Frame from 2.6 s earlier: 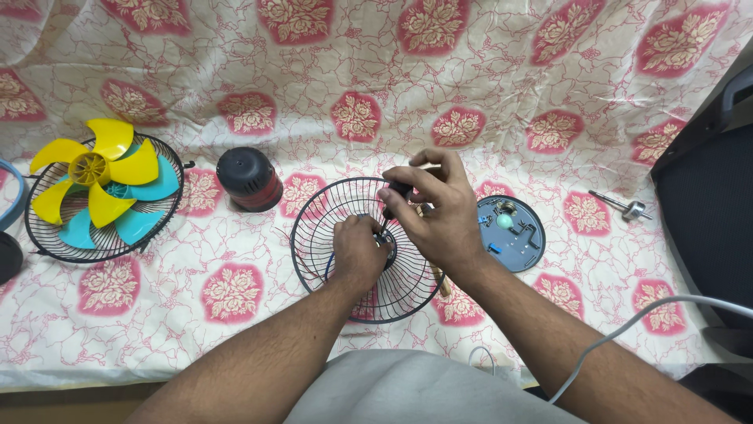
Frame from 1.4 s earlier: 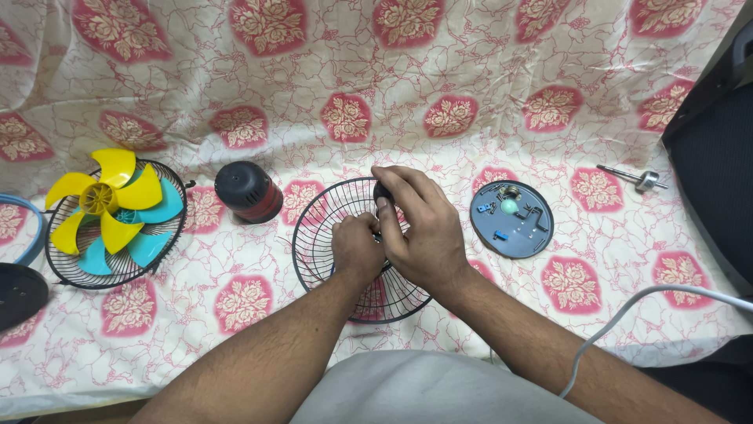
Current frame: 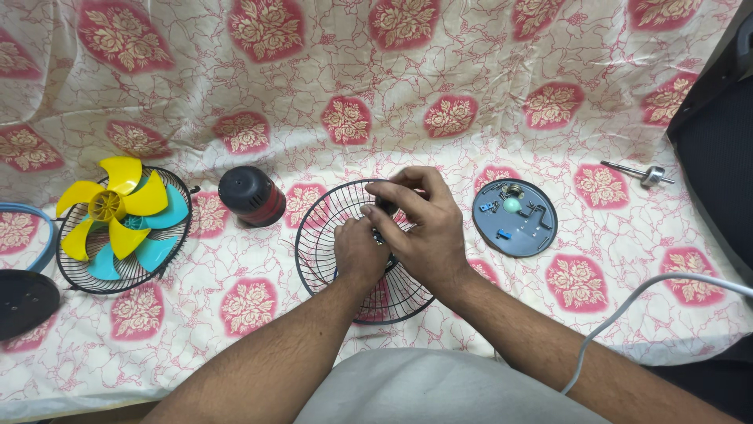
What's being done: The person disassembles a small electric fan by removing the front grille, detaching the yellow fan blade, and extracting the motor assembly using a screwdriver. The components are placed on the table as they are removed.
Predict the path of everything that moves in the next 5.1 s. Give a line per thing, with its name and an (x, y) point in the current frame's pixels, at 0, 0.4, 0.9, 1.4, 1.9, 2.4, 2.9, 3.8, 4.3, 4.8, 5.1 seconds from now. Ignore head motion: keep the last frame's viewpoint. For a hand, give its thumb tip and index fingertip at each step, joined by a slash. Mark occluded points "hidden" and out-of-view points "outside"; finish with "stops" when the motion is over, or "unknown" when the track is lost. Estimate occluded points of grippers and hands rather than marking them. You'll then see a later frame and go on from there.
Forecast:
black-handled screwdriver: (386, 205) (384, 207) (382, 219) (381, 207) (384, 197) (378, 200) (376, 191) (367, 202) (384, 191) (381, 196) (380, 197)
right hand: (374, 204)/(371, 183) (368, 213)/(367, 183) (365, 220)/(365, 203) (364, 209)/(364, 184) (378, 206)/(376, 168) (373, 213)/(368, 175) (372, 199)/(363, 166) (362, 208)/(358, 181) (368, 198)/(375, 162) (373, 193)/(372, 163) (363, 200)/(365, 173)

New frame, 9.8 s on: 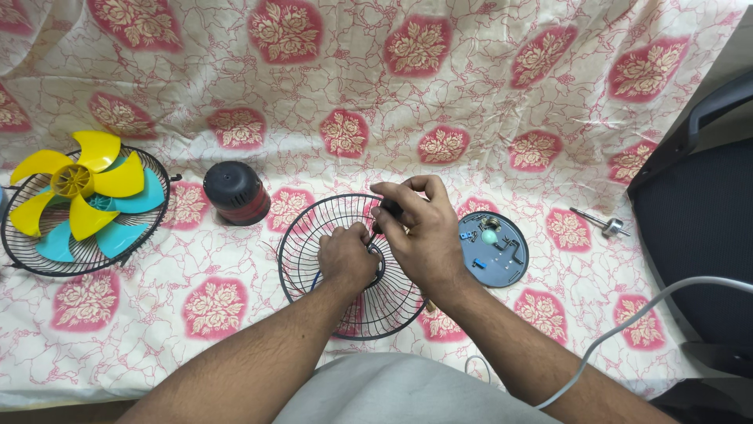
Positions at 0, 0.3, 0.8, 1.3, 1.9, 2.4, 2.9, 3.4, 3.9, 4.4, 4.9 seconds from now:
black-handled screwdriver: (387, 211) (386, 209) (383, 215) (374, 212) (377, 204) (372, 210) (375, 212) (374, 209) (375, 205) (365, 211) (372, 215)
right hand: (380, 211)/(379, 184) (374, 212)/(378, 182) (370, 215)/(374, 194) (366, 221)/(364, 192) (373, 212)/(368, 176) (364, 213)/(362, 183) (362, 215)/(368, 195) (367, 210)/(365, 189) (373, 208)/(364, 178) (366, 215)/(354, 184) (365, 221)/(359, 193)

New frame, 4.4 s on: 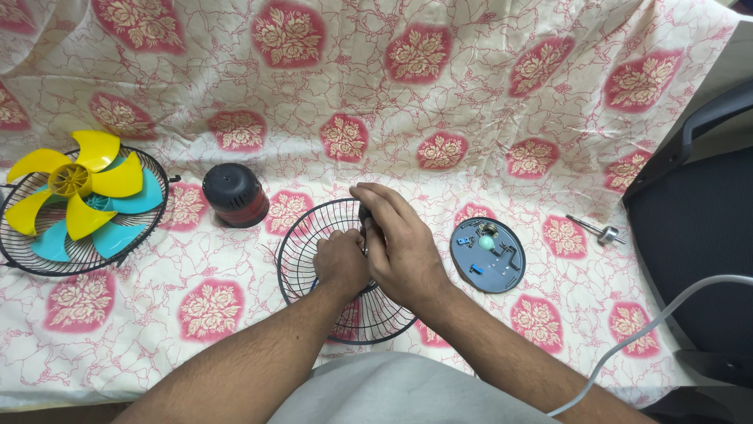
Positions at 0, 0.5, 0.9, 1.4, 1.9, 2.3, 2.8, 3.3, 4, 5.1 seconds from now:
black-handled screwdriver: (366, 217) (373, 221) (379, 213) (378, 215) (378, 219) (380, 218) (376, 210) (386, 207) (383, 210) (378, 208)
right hand: (366, 221)/(355, 190) (365, 227)/(360, 199) (374, 219)/(373, 188) (370, 221)/(374, 191) (361, 225)/(370, 197) (370, 217)/(374, 194) (374, 212)/(370, 186) (383, 208)/(379, 184) (367, 215)/(371, 184) (361, 216)/(368, 188)

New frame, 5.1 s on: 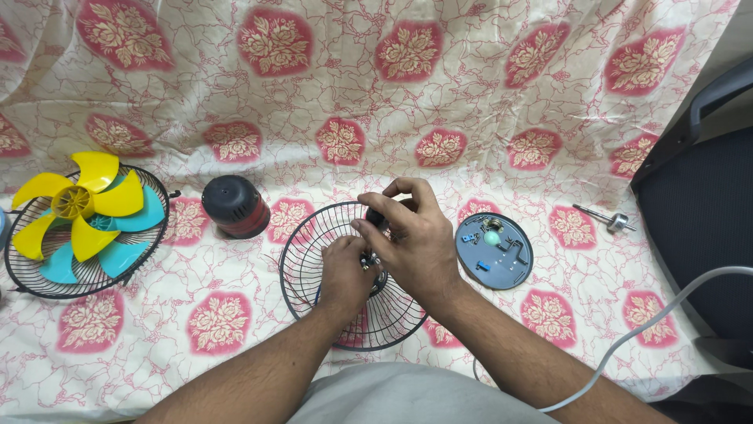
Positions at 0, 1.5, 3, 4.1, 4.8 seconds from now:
right hand: (359, 226)/(365, 198) (368, 223)/(369, 196) (361, 232)/(365, 206) (389, 232)/(381, 199) (370, 225)/(354, 195)

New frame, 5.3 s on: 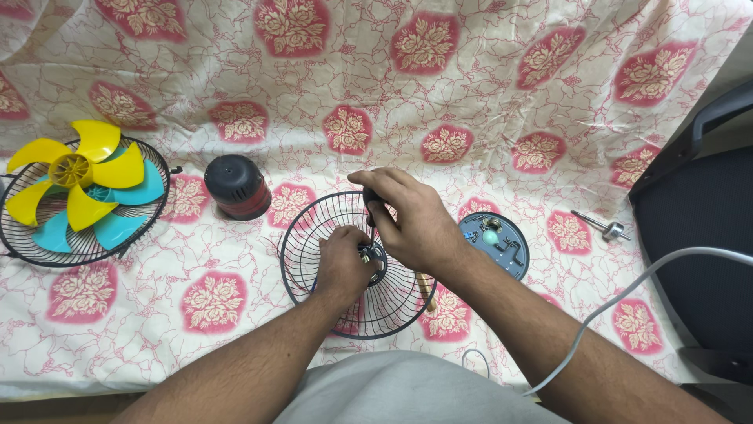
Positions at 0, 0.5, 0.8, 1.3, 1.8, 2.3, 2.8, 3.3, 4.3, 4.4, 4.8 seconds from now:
black-handled screwdriver: (372, 205) (420, 184) hidden hidden hidden hidden (418, 199) (414, 208) stops
right hand: (371, 208)/(353, 178) (426, 168)/(419, 137) (370, 248)/(381, 240) (371, 256)/(380, 251) (373, 258)/(382, 254) (402, 218)/(407, 198) (416, 190)/(428, 168) (410, 200)/(422, 182) (406, 202)/(414, 183) (405, 202)/(416, 182) (410, 199)/(421, 181)

